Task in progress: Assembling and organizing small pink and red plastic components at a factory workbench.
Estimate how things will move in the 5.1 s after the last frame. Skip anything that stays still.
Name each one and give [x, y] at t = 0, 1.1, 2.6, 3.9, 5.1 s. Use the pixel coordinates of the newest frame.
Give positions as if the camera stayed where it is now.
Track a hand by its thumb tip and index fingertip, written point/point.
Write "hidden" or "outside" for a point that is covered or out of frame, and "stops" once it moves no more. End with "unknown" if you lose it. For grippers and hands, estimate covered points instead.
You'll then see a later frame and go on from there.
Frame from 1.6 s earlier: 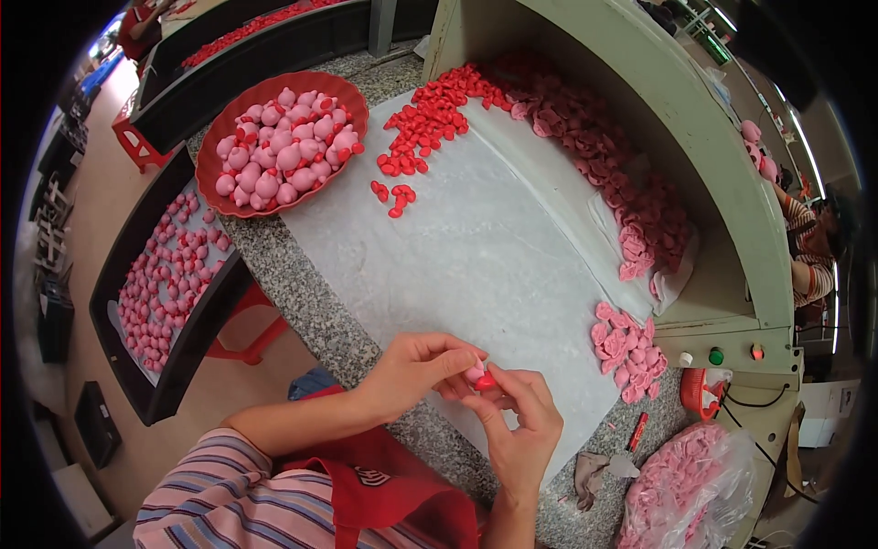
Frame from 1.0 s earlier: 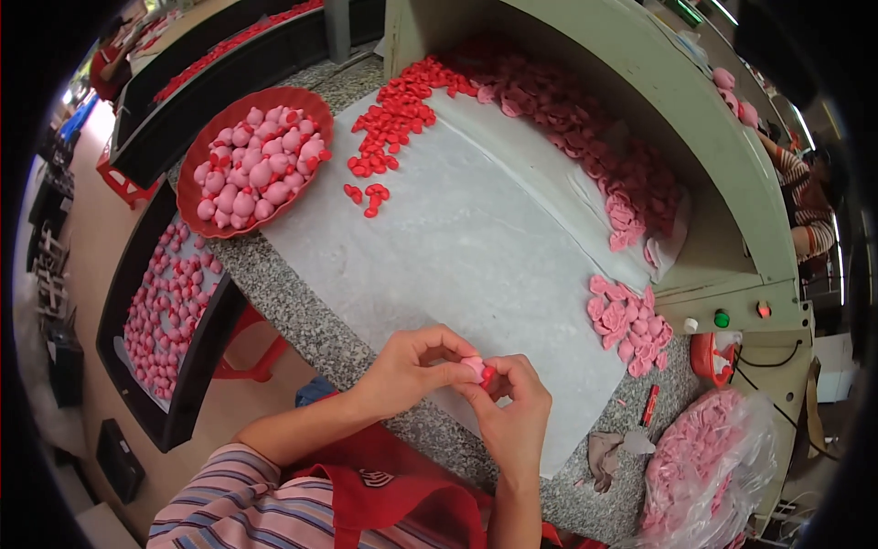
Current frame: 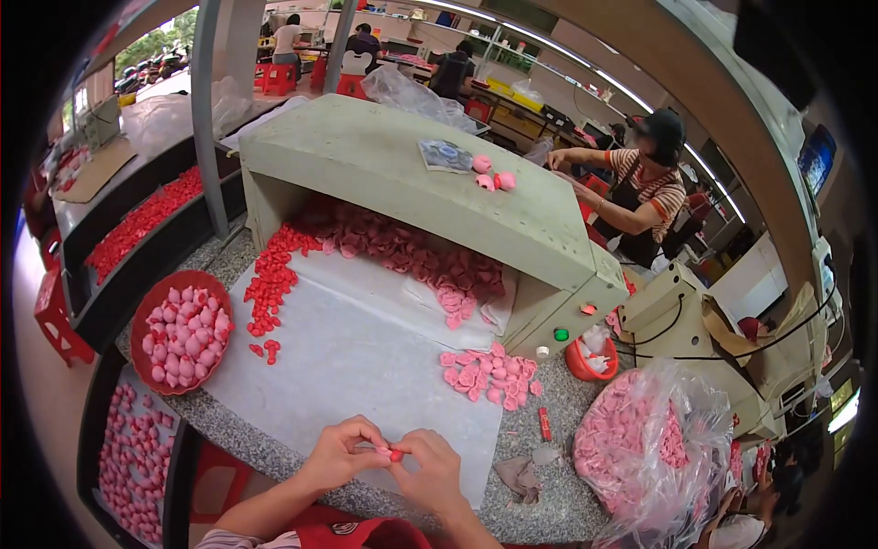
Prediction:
pink toy shell with red feet: [388, 453] [383, 408] [377, 422] stops
pink toy shell with red feet: hidden hidden [369, 378] [375, 408] [416, 419]
left hand: [387, 461]/[384, 447] [406, 278]/[400, 269] [372, 395]/[367, 371] [372, 422]/[373, 410] [393, 409]/[396, 402]
right hand: [391, 455]/[399, 450] [380, 414]/[384, 399] [384, 376]/[382, 369] [373, 414]/[381, 405] [409, 423]/[422, 420]

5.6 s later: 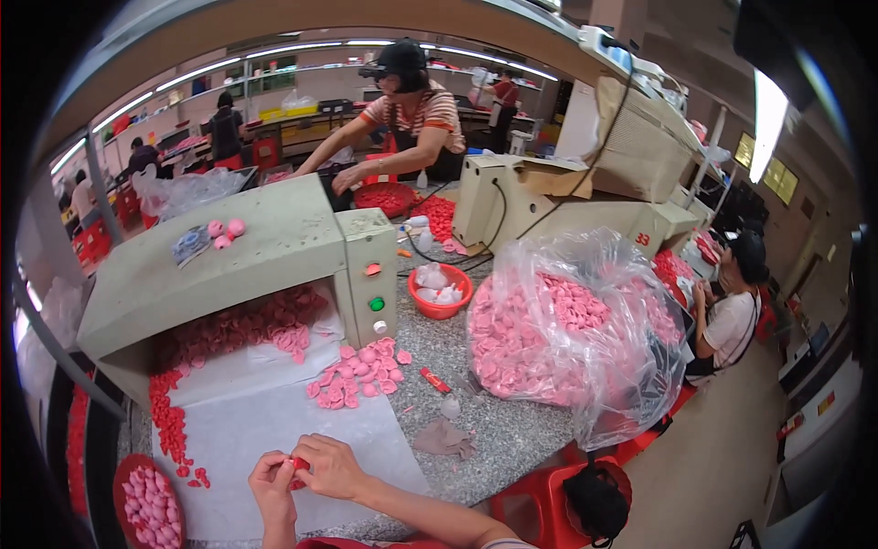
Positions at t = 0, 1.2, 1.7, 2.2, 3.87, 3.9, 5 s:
red scalloped plastic bowl: [148, 504] [148, 504] [148, 504] [148, 504] [148, 504] [148, 504] outside
pink toy shell with red feet: [298, 464] [267, 454] stops
left hand: [289, 462]/[287, 458] [283, 462]/[277, 457] [241, 482]/[240, 475] [323, 493]/[320, 473] outside outside outside
right hand: [299, 469]/[301, 461] outside outside [567, 540]/[563, 536] [206, 534]/[209, 513] [186, 520]/[193, 501] unknown

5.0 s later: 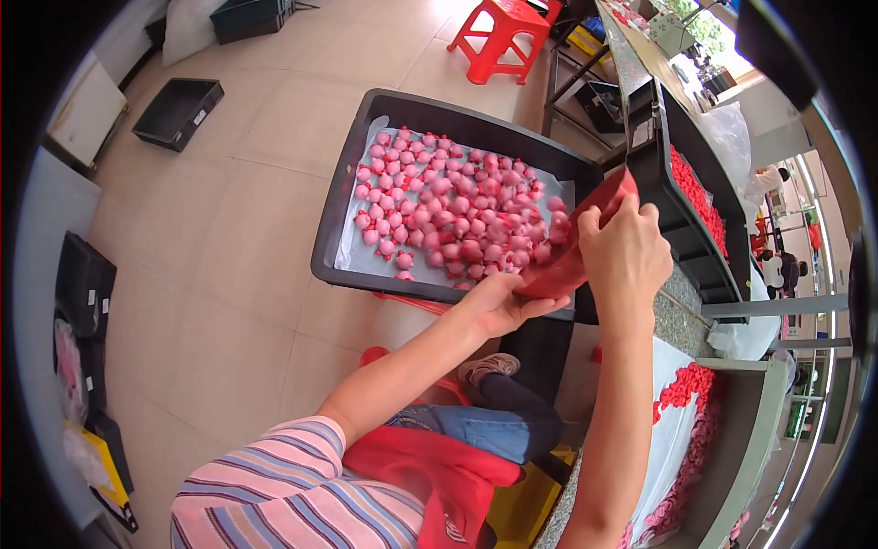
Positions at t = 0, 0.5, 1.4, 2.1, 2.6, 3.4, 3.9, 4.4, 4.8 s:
red scalloped plastic bowl: [573, 247] [645, 351] [672, 396] stops
left hand: [532, 279]/[550, 277] [573, 381]/[586, 377] [642, 392]/[642, 379] outside [622, 520]/[636, 518] [678, 477]/[693, 467] [701, 448]/[705, 435] [718, 397]/[720, 391] [665, 413]/[672, 404]
right hand: [598, 212]/[625, 213] [662, 405]/[701, 401] [469, 525]/[482, 514] unknown

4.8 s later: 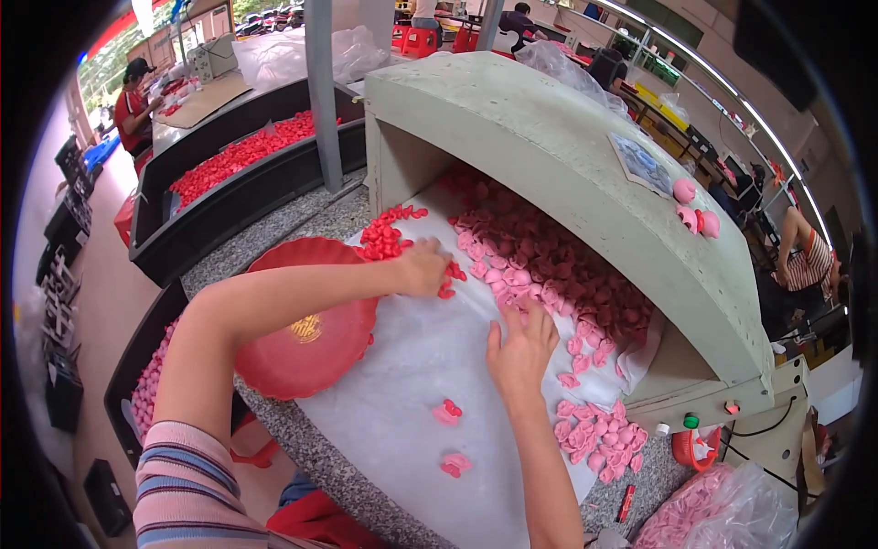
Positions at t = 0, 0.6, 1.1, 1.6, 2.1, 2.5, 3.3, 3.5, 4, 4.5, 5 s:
red scalloped plastic bowl: [307, 323] [245, 322] [179, 170] [251, 112] [206, 155] [205, 122] [388, 243] [368, 223] [392, 333] [521, 529] [514, 516]
left hand: [444, 282]/[448, 261] [196, 181]/[188, 173] [221, 225]/[207, 184] [244, 220]/[222, 179] [237, 157]/[227, 152] [157, 158]/[157, 156] [324, 364]/[308, 281] [374, 355]/[343, 271] [348, 314]/[326, 268] [508, 294]/[508, 250] [557, 304]/[550, 253]
right hand: [498, 325]/[506, 310] [414, 349]/[430, 335] [305, 140]/[303, 107] [301, 108]/[297, 79] [234, 167]/[234, 163] [255, 130]/[254, 127] [476, 247]/[492, 225] [448, 229]/[466, 169] [478, 453]/[514, 404] outside outside

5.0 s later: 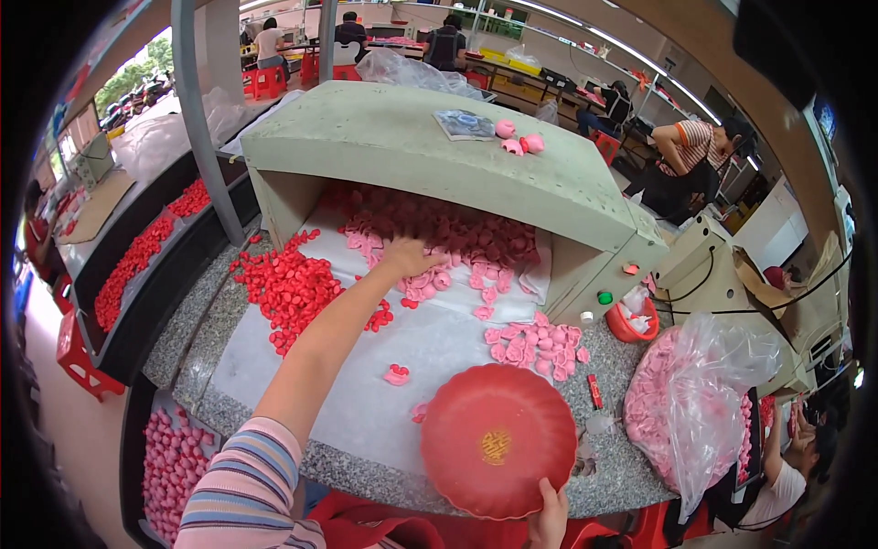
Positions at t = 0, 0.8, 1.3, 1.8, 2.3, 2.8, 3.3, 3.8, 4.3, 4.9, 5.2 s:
red scalloped plastic bowl: [498, 441] [259, 381] [215, 349] [221, 366] stops
pink toy shell with red feet: [397, 375] [397, 375] [397, 375] [397, 375] [390, 374] [382, 404] [484, 399] [460, 402] stops
pink plastic half shell: hidden hidden hidden hidden hidden hidden hidden [446, 263] [397, 312] [412, 418] [414, 425]
small red plastic feet piece: hidden hidden hidden hidden hidden hidden hidden hidden hidden [447, 416] [432, 432]
left hand: [447, 261]/[427, 224] [199, 408]/[207, 396] [187, 392]/[189, 392] [207, 406]/[161, 404] [397, 382]/[383, 354] [386, 416]/[375, 393] [417, 389]/[409, 365] [448, 291]/[447, 280] [377, 308]/[393, 294] [389, 416]/[410, 401] [404, 433]/[411, 410]
right hand: [545, 479]/[550, 466] [442, 484]/[446, 457] unknown

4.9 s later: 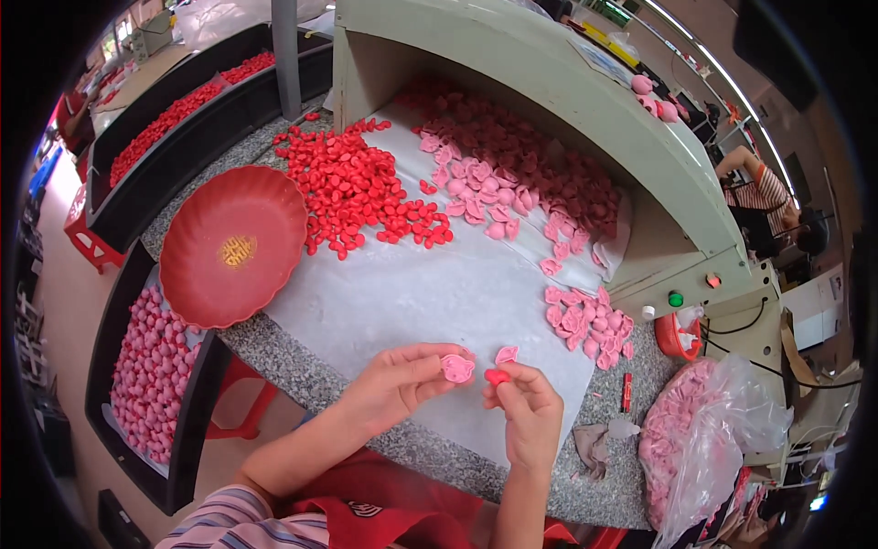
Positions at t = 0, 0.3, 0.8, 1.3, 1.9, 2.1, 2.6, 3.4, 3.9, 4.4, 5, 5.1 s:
pink plastic half shell: [458, 368] [460, 377] [453, 386] [475, 411] [464, 429] [461, 415] [441, 391] [441, 410] [443, 430] [439, 400] hidden hidden
small red plastic feet piece: [497, 376] [478, 392] [469, 395] [494, 418] [477, 423] [471, 425] [457, 399] [458, 413] [455, 440] [455, 408] hidden hidden
left hand: [433, 357]/[460, 345] [444, 384]/[460, 357] [449, 398]/[462, 371] [473, 416]/[482, 396] [465, 438]/[472, 419] [454, 413]/[462, 403] [439, 397]/[443, 389] [438, 419]/[444, 402] [442, 433]/[445, 419] [437, 402]/[440, 395] [481, 216]/[480, 198] [478, 215]/[477, 199]
right hand: [502, 383]/[502, 363] [494, 391]/[485, 376] [472, 406]/[478, 390] [459, 422]/[489, 406] [458, 428]/[477, 422] [445, 415]/[464, 412] [434, 399]/[457, 396] [450, 429]/[458, 402] [433, 433]/[459, 433] [433, 413]/[462, 402] [435, 333]/[457, 310] [434, 335]/[457, 312]

